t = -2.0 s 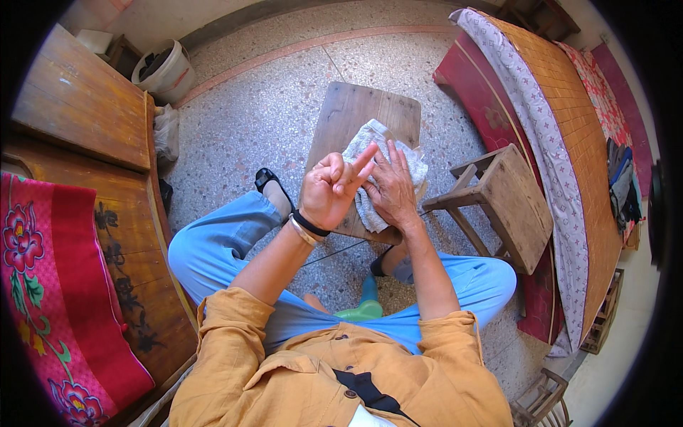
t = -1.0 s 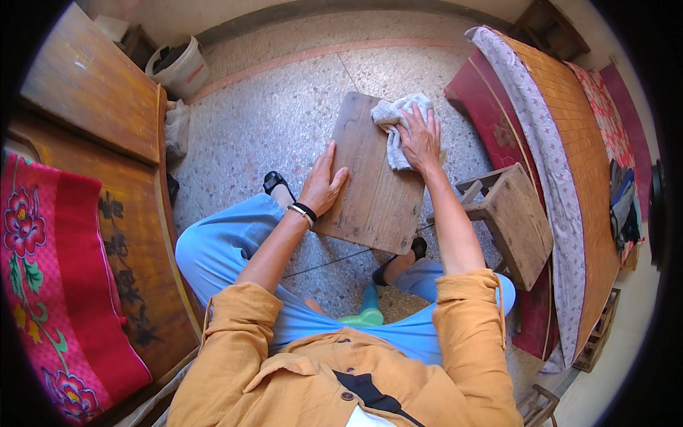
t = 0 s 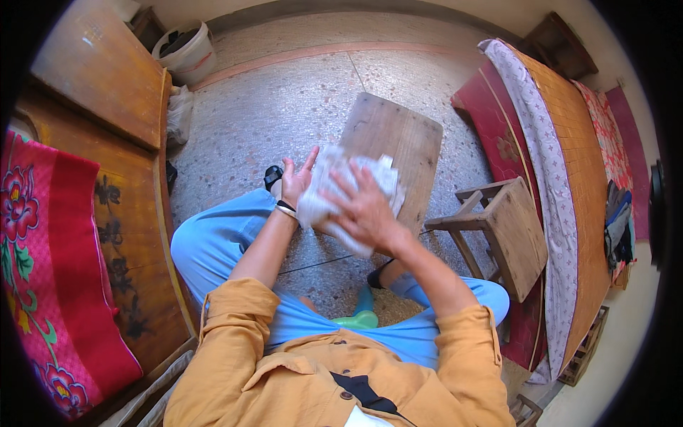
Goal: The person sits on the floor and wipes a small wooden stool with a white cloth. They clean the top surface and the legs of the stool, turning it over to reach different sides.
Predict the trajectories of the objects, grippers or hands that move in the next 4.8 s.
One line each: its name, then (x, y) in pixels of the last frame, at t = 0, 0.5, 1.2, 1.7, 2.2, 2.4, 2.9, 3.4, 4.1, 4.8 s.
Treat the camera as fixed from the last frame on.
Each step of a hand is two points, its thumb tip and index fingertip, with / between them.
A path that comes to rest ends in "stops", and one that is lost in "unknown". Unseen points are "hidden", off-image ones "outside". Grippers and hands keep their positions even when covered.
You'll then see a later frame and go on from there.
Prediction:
white cloth: (348, 194) (421, 141) (421, 130) (365, 210) (350, 196) (386, 235) (348, 205) (406, 125) (418, 133) (402, 133)
left hand: (286, 154)/(326, 148) (365, 166)/(356, 138) (364, 167)/(356, 137) (306, 137)/(341, 141) (291, 144)/(327, 140) (342, 156)/(339, 138) (304, 146)/(337, 151) (350, 160)/(342, 149) (343, 156)/(339, 150) (329, 147)/(336, 155)
right hand: (334, 215)/(324, 188) (416, 144)/(420, 127) (415, 131)/(422, 114) (349, 229)/(339, 201) (334, 217)/(320, 195) (375, 263)/(355, 251) (332, 220)/(317, 201) (392, 121)/(398, 106) (400, 130)/(406, 114) (381, 132)/(386, 114)

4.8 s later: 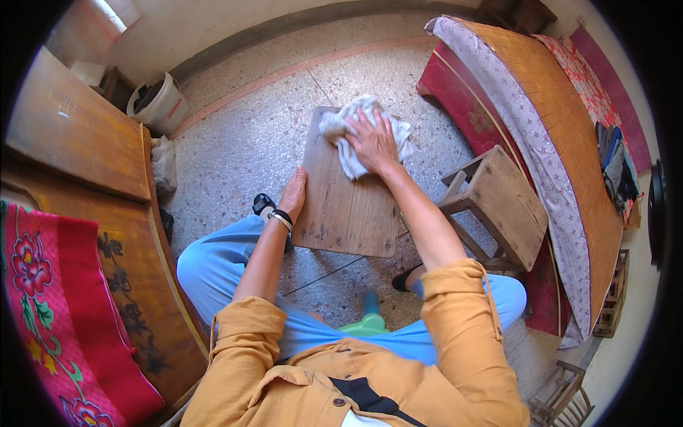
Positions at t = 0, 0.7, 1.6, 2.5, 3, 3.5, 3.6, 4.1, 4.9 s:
white cloth: (363, 135) (363, 157) (374, 204) (365, 221) (353, 196) (398, 154) (398, 150) (405, 235) (355, 234)
small wooden stool: (349, 184) (351, 183) (359, 187) (366, 194) (368, 197) (365, 201) (366, 199) (360, 194) (365, 193)
left hand: (299, 166)/(310, 172) (302, 159)/(292, 146) (383, 224)/(395, 204) (363, 242)/(379, 221) (349, 215)/(360, 189) (407, 171)/(414, 149) (412, 161)/(416, 140) (408, 257)/(426, 238) (354, 254)/(367, 227)
right hand: (343, 139)/(344, 121) (348, 166)/(346, 146) (408, 208)/(392, 202) (424, 211)/(400, 211) (428, 211)/(398, 210) (412, 214)/(395, 211) (412, 214)/(394, 214) (417, 221)/(405, 213) (414, 212)/(389, 220)

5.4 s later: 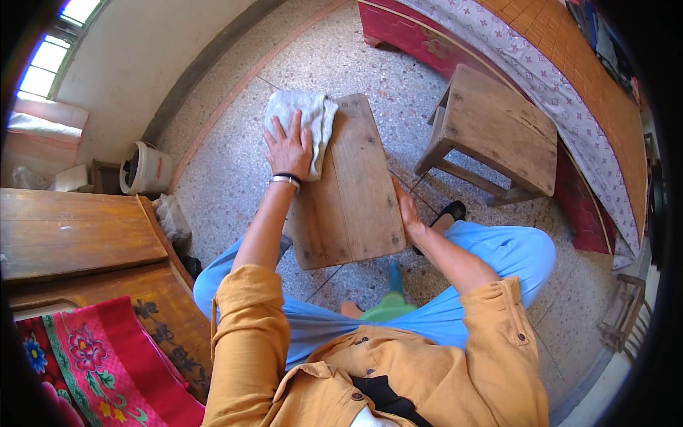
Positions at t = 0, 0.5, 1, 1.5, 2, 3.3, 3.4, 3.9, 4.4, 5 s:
white cloth: (299, 128) (313, 209) (358, 155) (372, 152) (378, 197) (320, 118) (313, 119) (306, 237) (294, 148) (324, 125)
left hand: (308, 134)/(298, 115) (316, 222)/(308, 195) (379, 172)/(378, 140) (398, 167)/(398, 133) (395, 222)/(402, 188) (339, 108)/(332, 89) (332, 111)/(324, 92) (308, 237)/(292, 210) (298, 145)/(282, 126) (351, 124)/(339, 101)

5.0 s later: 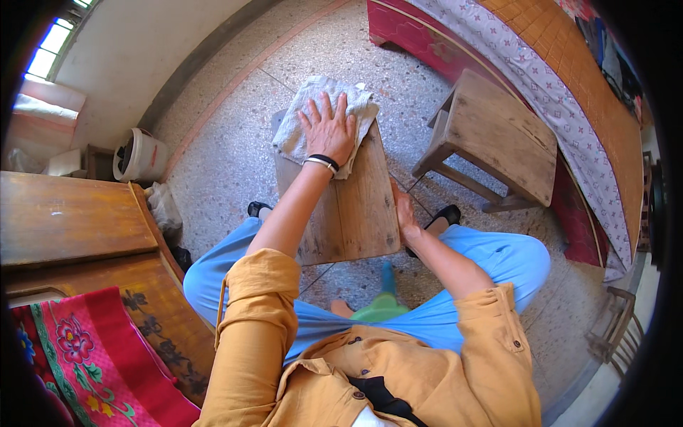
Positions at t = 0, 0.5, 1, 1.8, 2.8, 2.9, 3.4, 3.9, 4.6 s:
white cloth: (324, 122) (365, 211) (337, 130) (326, 124) (311, 195) (309, 223) (292, 133) (302, 215) (359, 218)
left hand: (352, 122)/(341, 98) (382, 237)/(399, 208) (361, 136)/(357, 110) (352, 125)/(344, 101) (331, 204)/(333, 174) (325, 234)/(328, 206) (298, 127)/(287, 109) (319, 223)/(316, 194) (384, 244)/(399, 217)

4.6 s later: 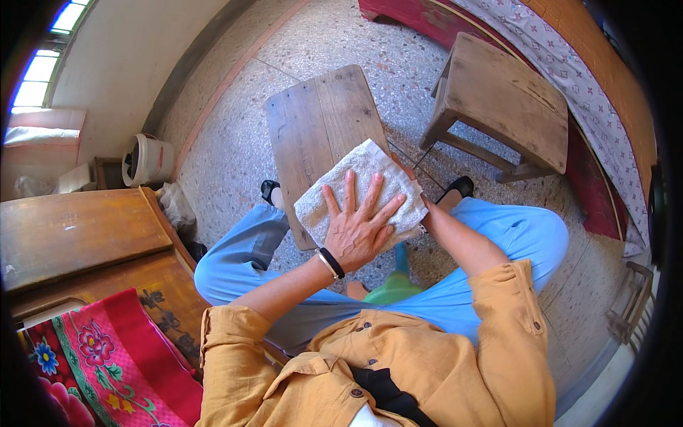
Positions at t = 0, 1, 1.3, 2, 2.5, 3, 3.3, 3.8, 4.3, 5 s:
white cloth: (361, 196) (338, 208) (338, 208) (337, 194) (317, 120) (325, 124) (283, 107) (279, 153) (294, 161) (318, 212)
small wooden stool: (331, 155) (330, 152) (330, 154) (333, 155) (339, 159) (337, 159) (335, 158) (344, 185) (340, 140) (348, 160)
left hand: (390, 222)/(402, 193) (356, 250)/(371, 217) (366, 247)/(384, 214) (359, 222)/(381, 191) (348, 113)/(347, 89) (357, 123)/(363, 99) (296, 83)/(285, 78) (270, 122)/(258, 120) (298, 168)/(284, 155) (322, 205)/(316, 190)
right hand: (399, 155)/(374, 167) (391, 153)/(373, 172) (394, 152)/(374, 171) (396, 156)/(378, 160) (393, 154)/(375, 163) (393, 153)/(373, 169) (394, 152)/(374, 169) (377, 121)/(354, 135) (401, 121)/(374, 126) (407, 158)/(385, 172)

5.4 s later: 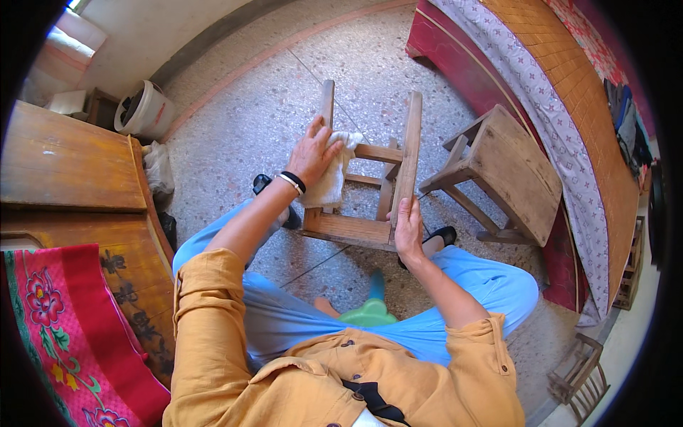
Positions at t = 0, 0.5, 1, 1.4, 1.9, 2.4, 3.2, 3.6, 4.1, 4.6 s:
white cloth: (329, 167) (322, 182) (332, 153) (322, 174) (327, 108) (316, 202) (320, 191) (326, 217) (311, 227) (324, 193)
left hand: (339, 145)/(331, 133) (333, 172)/(331, 156) (343, 159)/(331, 133) (322, 177)/(314, 151) (328, 100)/(309, 79) (311, 192)/(303, 168) (313, 186)/(304, 151) (317, 230)/(338, 198) (286, 174)/(292, 174) (329, 149)/(323, 133)
right hand: (405, 197)/(405, 188) (407, 197)/(404, 189) (407, 197)/(405, 189) (404, 197)/(407, 188) (402, 198)/(402, 191) (401, 198)/(401, 191) (400, 197)/(401, 190) (361, 230)/(388, 183) (326, 235)/(305, 211) (364, 226)/(339, 207)

